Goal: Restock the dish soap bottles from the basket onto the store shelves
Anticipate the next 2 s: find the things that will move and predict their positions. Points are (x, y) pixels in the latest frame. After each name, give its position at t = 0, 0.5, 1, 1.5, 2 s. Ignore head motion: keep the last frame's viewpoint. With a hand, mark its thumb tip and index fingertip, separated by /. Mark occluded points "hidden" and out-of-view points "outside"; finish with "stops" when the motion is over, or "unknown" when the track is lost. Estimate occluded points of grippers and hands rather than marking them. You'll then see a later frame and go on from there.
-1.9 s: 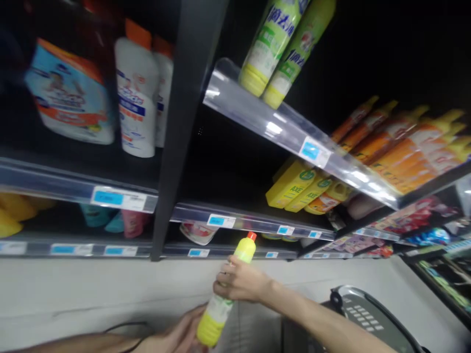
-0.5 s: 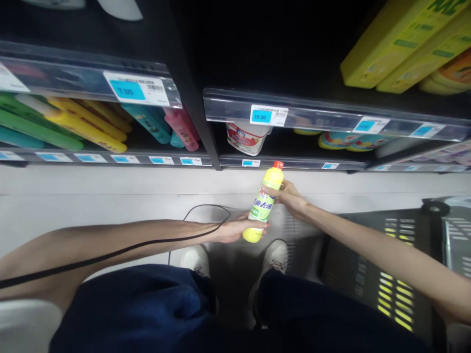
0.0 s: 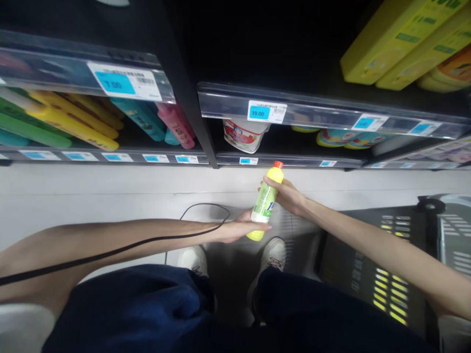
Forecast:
slim yellow dish soap bottle with red cap: (266, 202) (266, 206) (263, 206) (260, 208) (259, 209)
left hand: (273, 228)/(268, 219) (270, 237)/(266, 220) (266, 237)/(264, 223) (264, 235)/(263, 226) (259, 239)/(263, 228)
right hand: (263, 179)/(265, 181) (267, 188)/(265, 183) (270, 193)/(263, 183) (257, 194)/(264, 185) (261, 201)/(257, 195)

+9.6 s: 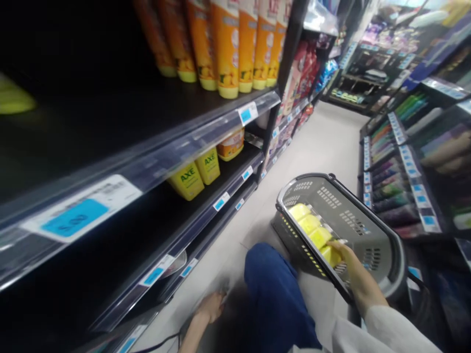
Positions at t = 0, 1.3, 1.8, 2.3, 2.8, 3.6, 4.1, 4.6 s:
yellow AXE pump bottle: hidden (275, 211) (206, 286) (220, 314) (220, 317) (223, 320) (222, 326) (215, 324)
left hand: (221, 307)/(225, 296) (224, 300)/(225, 264) (224, 303)/(213, 277) (237, 352)/(233, 323) outside/(234, 329) outside/(238, 329) outside/(242, 318) (235, 340)/(231, 311)

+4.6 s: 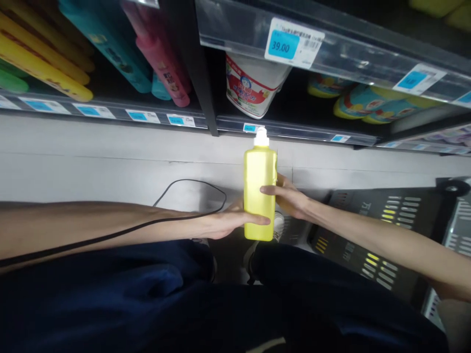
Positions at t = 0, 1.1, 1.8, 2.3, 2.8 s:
yellow AXE pump bottle: (260, 190) (301, 195) (298, 198) (291, 194) (281, 190)
left hand: (270, 223)/(269, 200) (307, 246)/(305, 216) (295, 247)/(291, 202) (277, 236)/(289, 215) (277, 228)/(278, 206)
right hand: (259, 190)/(257, 174) (326, 152)/(278, 167) (350, 173)/(290, 165) (298, 169)/(286, 169) (285, 169)/(280, 169)

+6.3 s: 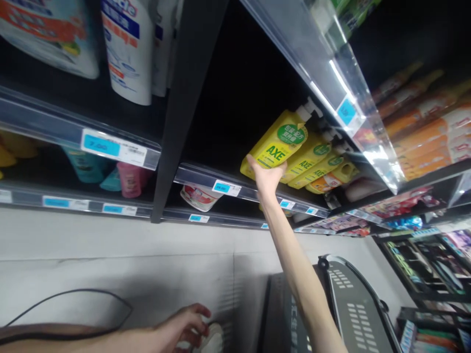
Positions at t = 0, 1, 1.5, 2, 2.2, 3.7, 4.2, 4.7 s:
yellow AXE pump bottle: (277, 147) hidden hidden (295, 138) stops

